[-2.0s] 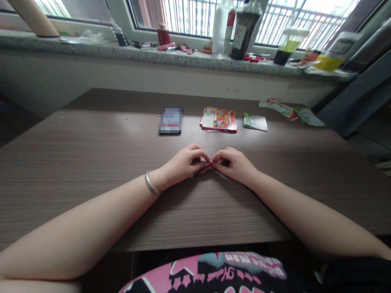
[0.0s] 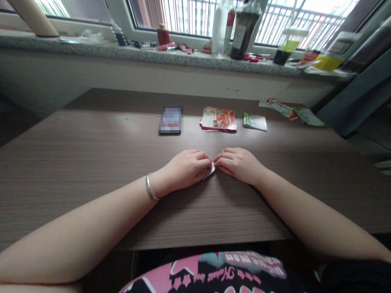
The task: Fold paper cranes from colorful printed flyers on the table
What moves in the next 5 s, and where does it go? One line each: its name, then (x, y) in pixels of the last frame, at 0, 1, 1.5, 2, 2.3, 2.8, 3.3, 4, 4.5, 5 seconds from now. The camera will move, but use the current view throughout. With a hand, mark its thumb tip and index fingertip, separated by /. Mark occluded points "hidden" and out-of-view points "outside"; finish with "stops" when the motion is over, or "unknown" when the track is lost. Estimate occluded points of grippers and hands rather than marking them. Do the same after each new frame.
colorful folded paper crane: (211, 168) (211, 165) (211, 162) (211, 161) (211, 159) (211, 161) (210, 157) (211, 158) (210, 158) (209, 162)
left hand: (210, 171)/(211, 169) (210, 169)/(212, 163) (211, 165)/(209, 163) (212, 164)/(209, 164) (210, 161)/(209, 158) (210, 159)/(208, 161) (213, 163)/(214, 160) (210, 163)/(211, 165) (211, 159)/(212, 155) (211, 157)/(211, 160)

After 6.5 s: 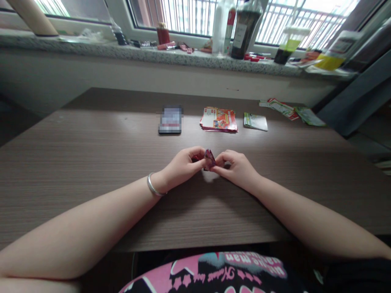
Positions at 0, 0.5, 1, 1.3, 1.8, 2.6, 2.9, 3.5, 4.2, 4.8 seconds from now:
colorful folded paper crane: (210, 160) (210, 168) (211, 172) (212, 168) (212, 166) (211, 165) stops
left hand: (213, 162)/(211, 163) (213, 167)/(212, 174) (214, 174)/(210, 178) (215, 168)/(211, 174) (215, 167)/(210, 173) (216, 168)/(210, 173) (215, 168)/(209, 172) (217, 167)/(212, 172) (218, 164)/(213, 169) (216, 163)/(213, 166)
right hand: (211, 168)/(215, 168) (217, 163)/(215, 160) (215, 170)/(217, 167) (219, 169)/(219, 167) (219, 167)/(217, 165) (219, 162)/(217, 164) (218, 162)/(217, 163) stops

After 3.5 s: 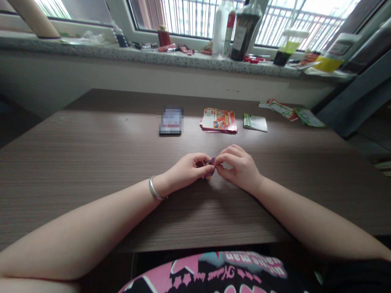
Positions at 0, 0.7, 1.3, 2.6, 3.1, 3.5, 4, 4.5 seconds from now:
left hand: (217, 168)/(213, 173) (218, 165)/(213, 170) (216, 164)/(213, 168) (217, 162)/(212, 169) (219, 164)/(214, 170) (218, 163)/(212, 172) stops

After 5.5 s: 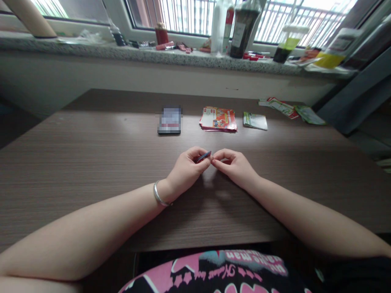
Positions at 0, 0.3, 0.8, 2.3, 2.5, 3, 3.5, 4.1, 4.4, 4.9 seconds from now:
colorful folded paper crane: (206, 157) (207, 157) (209, 158) (212, 157) (213, 155) (212, 151) (212, 152) (212, 150) (214, 155) (214, 155)
left hand: (215, 159)/(210, 161) (217, 159)/(212, 163) (215, 156)/(214, 161) (210, 156)/(202, 157) (212, 157)/(211, 156) (213, 155)/(211, 156) (208, 152)/(209, 155) (204, 147)/(197, 152) (212, 155)/(205, 158) (213, 155)/(209, 159)
right hand: (209, 161)/(212, 164) (211, 160)/(216, 164) (209, 164)/(210, 163) (214, 160)/(218, 161) (215, 159)/(218, 159) (215, 158)/(219, 159) (219, 153)/(224, 157) (223, 149)/(231, 152) (217, 152)/(222, 153) (216, 155)/(220, 160)

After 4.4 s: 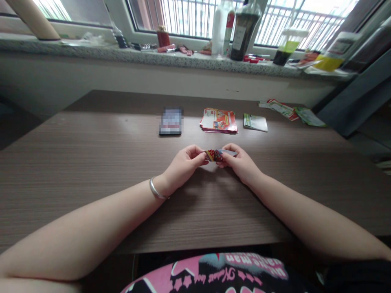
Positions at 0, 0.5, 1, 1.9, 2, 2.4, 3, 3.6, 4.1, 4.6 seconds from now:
left hand: (212, 155)/(205, 158) (213, 156)/(209, 160) (211, 153)/(210, 158) (217, 159)/(212, 160) (217, 159)/(212, 161) (212, 155)/(213, 157) (212, 154)/(211, 158) (209, 151)/(211, 155) stops
right hand: (217, 153)/(222, 153) (216, 155)/(220, 161) (218, 155)/(216, 157) (215, 155)/(216, 158) (215, 156)/(218, 159) (216, 155)/(214, 156) (218, 153)/(214, 154) stops

